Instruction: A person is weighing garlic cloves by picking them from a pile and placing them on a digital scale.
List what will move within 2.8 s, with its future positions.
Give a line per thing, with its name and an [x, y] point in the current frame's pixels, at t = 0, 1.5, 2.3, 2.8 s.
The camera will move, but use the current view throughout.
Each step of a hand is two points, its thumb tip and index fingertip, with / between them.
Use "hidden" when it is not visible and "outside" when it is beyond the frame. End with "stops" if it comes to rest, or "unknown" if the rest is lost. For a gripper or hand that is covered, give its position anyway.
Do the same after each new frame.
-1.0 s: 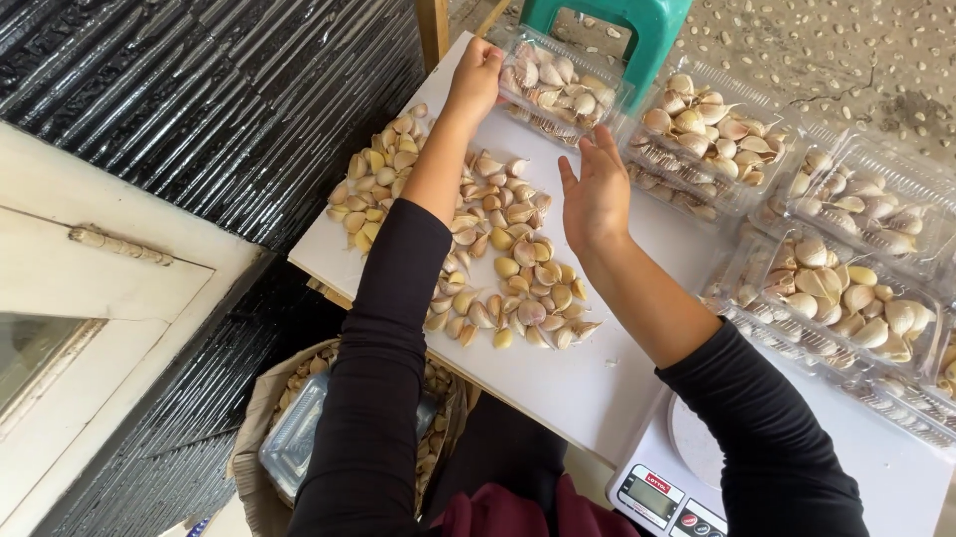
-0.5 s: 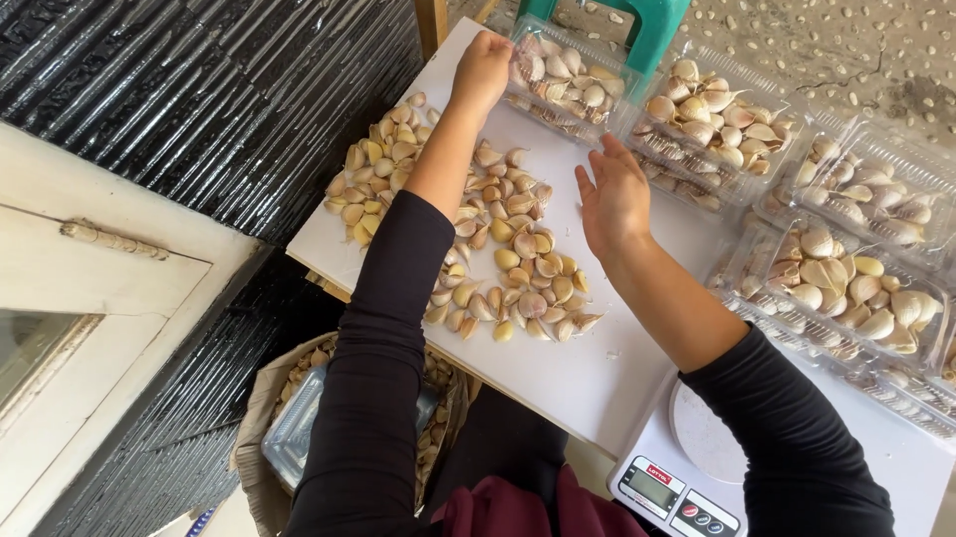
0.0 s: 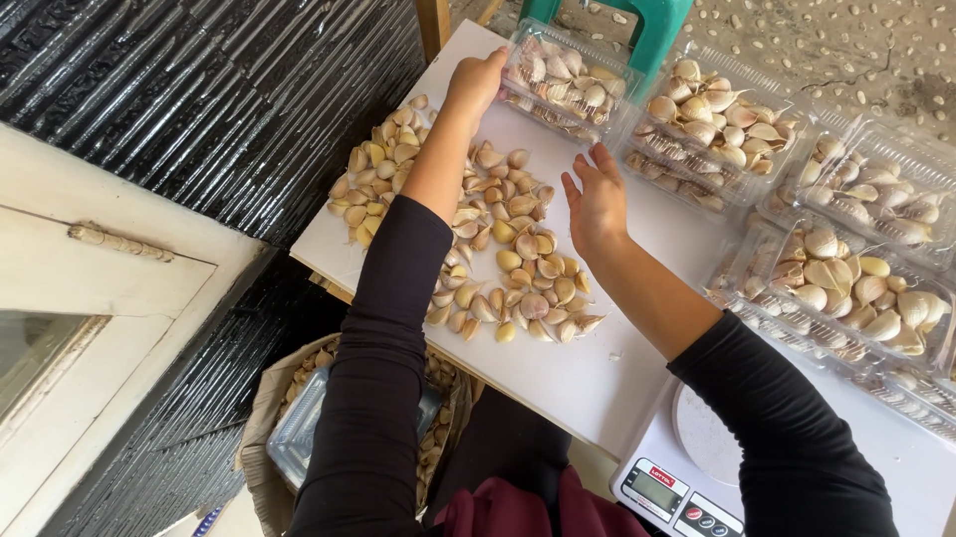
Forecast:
right hand: [581, 167]/[602, 151] [592, 142]/[618, 115] [586, 146]/[613, 130] [586, 143]/[617, 122]

